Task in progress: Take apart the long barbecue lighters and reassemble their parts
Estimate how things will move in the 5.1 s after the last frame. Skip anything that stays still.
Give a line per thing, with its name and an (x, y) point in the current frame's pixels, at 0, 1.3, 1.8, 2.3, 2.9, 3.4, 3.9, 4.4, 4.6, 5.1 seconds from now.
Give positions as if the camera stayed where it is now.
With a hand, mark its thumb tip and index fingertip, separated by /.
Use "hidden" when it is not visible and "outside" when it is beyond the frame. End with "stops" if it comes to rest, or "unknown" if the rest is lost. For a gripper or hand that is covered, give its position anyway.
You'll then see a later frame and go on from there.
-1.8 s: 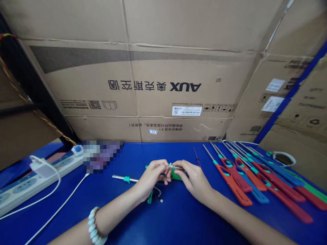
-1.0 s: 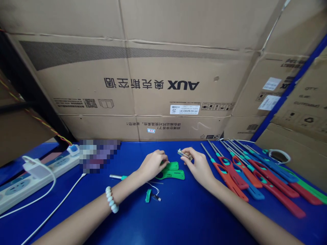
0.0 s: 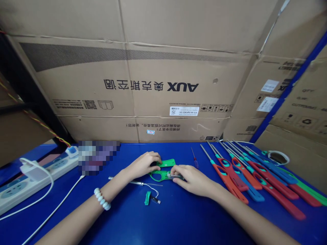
green lighter casing half: (165, 164) (164, 145) (162, 142) (158, 142) stops
green lighter casing half: (163, 176) (164, 149) (162, 145) (158, 145) stops
clear fuel tank: (175, 176) (185, 156) (184, 157) (178, 163) (167, 148) stops
metal nozzle tube with wires: (128, 182) (128, 182) (128, 182) (132, 175) (138, 149) stops
teal trigger: (148, 198) (148, 198) (148, 198) (148, 198) (148, 198) (148, 198) (151, 151) (149, 149) stops
red-orange lighter body: (231, 186) (231, 186) (231, 186) (231, 186) (231, 186) (231, 186) (231, 186) (231, 187) (219, 184) (174, 182)
left hand: (161, 168)/(162, 166) (159, 150)/(162, 149) (159, 147)/(161, 144) (135, 179)/(136, 178) (147, 148)/(147, 149) (147, 187)/(148, 173) (147, 153)/(154, 152) (149, 166)/(155, 162) (154, 180)/(162, 174) (144, 177)/(143, 182)
right hand: (175, 179)/(172, 178) (182, 157)/(181, 156) (182, 159)/(180, 159) (180, 164)/(177, 163) (171, 150)/(168, 150) (176, 153)/(173, 154) (213, 143)/(210, 143) (212, 158)/(213, 160) (196, 162)/(197, 164) (179, 159)/(182, 159)

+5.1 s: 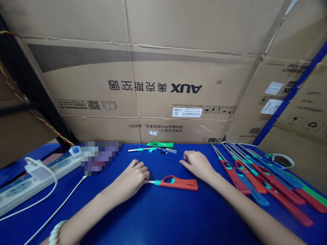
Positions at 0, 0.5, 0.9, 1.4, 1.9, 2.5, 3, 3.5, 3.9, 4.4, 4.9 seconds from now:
red-orange lighter body: (178, 184) (172, 183) (169, 185) (173, 178) (175, 187) (166, 189) stops
small screwdriver: (197, 161) (197, 161) (197, 161) (197, 161) (198, 157) (185, 164) (182, 167) (180, 168) stops
left hand: (146, 178)/(146, 183) (155, 182)/(155, 182) (159, 187)/(155, 184) (153, 183)/(153, 170) (164, 204)/(177, 189) (161, 192)/(163, 195) stops
right hand: (182, 161)/(184, 161) (172, 187)/(166, 168) (173, 190)/(165, 183) (175, 185)/(169, 169) (200, 161)/(197, 153) (184, 166)/(184, 164) (182, 165)/(181, 165) (179, 171)/(177, 164) (179, 166)/(178, 162) (182, 165)/(182, 167) (183, 161)/(181, 169)

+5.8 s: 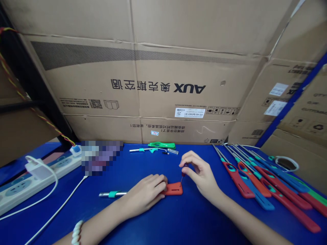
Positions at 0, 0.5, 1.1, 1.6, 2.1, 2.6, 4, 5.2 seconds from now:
small screwdriver: (183, 172) (186, 174) (182, 171) (184, 171) (185, 171) (184, 172) (190, 162) (198, 165)
right hand: (181, 166)/(181, 168) (186, 166)/(183, 167) (185, 162)/(182, 160) (186, 161)/(184, 163) (185, 164)/(187, 162) (185, 164)/(183, 165) (197, 167)/(191, 167) (182, 183)/(180, 185)

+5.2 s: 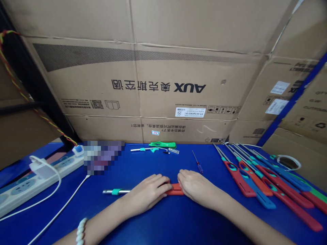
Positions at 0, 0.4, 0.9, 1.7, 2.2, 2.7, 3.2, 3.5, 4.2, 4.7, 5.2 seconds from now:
red-orange lighter body: (172, 190) (170, 189) (166, 187) (165, 187) (165, 188) (165, 189) (165, 193) (165, 195) (167, 198) stops
red-orange lighter casing half: hidden hidden hidden hidden hidden hidden (165, 186) (165, 188) (164, 179) stops
left hand: (167, 193)/(173, 191) (167, 192)/(173, 191) (158, 178)/(164, 177) (157, 189)/(154, 190) (158, 192)/(157, 193) (159, 196)/(156, 194) (157, 205)/(155, 193) (163, 194)/(156, 191) (157, 176)/(157, 175) (156, 203)/(161, 183) (153, 202)/(160, 180)
right hand: (183, 182)/(181, 184) (186, 164)/(185, 167) (181, 171)/(180, 171) (170, 191)/(172, 187) (171, 194)/(172, 186) (170, 194)/(172, 187) (169, 199)/(171, 187) (169, 203)/(172, 188) (186, 164)/(184, 167) (189, 163)/(185, 165) (190, 167)/(186, 169)

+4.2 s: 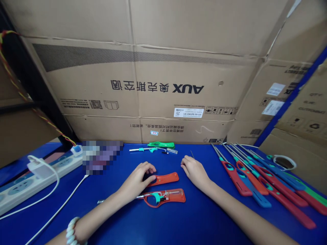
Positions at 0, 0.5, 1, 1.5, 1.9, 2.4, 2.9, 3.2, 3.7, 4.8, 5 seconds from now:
red-orange lighter body: (165, 197) (166, 197) (166, 197) (166, 197) (165, 197) (165, 198) (165, 198) (165, 198) (165, 197) (165, 190) (165, 189)
teal trigger: (156, 197) (156, 197) (156, 197) (156, 197) (156, 197) (156, 197) (156, 197) (156, 197) (157, 197) (153, 206) (153, 206)
metal nozzle tube with wires: (137, 197) (137, 197) (137, 197) (137, 197) (137, 197) (137, 197) (137, 197) hidden hidden (118, 190) (118, 189)
clear fuel tank: (173, 193) (173, 193) (173, 193) (173, 193) (173, 193) (173, 193) (173, 193) (173, 193) (173, 193) (171, 185) (171, 185)
left hand: (155, 176)/(155, 174) (154, 202)/(159, 182) (151, 201)/(158, 180) (153, 198)/(159, 178) (154, 192)/(157, 179) (153, 186)/(156, 176) (155, 185)/(158, 176) (158, 188)/(160, 177) (158, 198)/(159, 195) (159, 197)/(158, 200) (161, 196)/(160, 199)
right hand: (184, 164)/(183, 167) (187, 163)/(183, 165) (188, 167)/(185, 169) (188, 161)/(187, 165) (186, 163)/(183, 164) (185, 163)/(183, 167) (187, 164)/(181, 167) (179, 168)/(175, 170) (177, 170)/(174, 175) (173, 193)/(171, 186) (173, 193)/(171, 186)

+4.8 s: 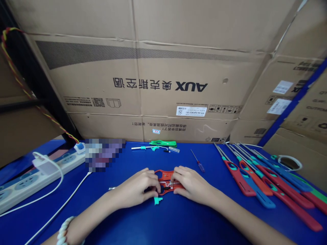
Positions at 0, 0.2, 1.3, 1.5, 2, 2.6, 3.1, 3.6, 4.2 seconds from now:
red-orange lighter body: (167, 188) (167, 188) (165, 187) (165, 187) (163, 186) (161, 184) (161, 180) stops
metal nozzle tube with wires: (120, 187) (121, 186) (122, 182) (121, 184) (119, 187) (145, 180) (143, 177) (143, 175) (142, 195)
left hand: (161, 195)/(160, 198) (163, 194)/(162, 197) (159, 191)/(163, 184) (158, 192)/(161, 184) (159, 190)/(161, 184) (149, 181)/(151, 184) (138, 178)/(141, 180) (139, 174)/(140, 178) (157, 184)/(157, 182)
right hand: (175, 191)/(173, 184) (175, 192)/(173, 184) (175, 184)/(174, 184) (175, 182)/(174, 183) (173, 183)/(171, 182) stops

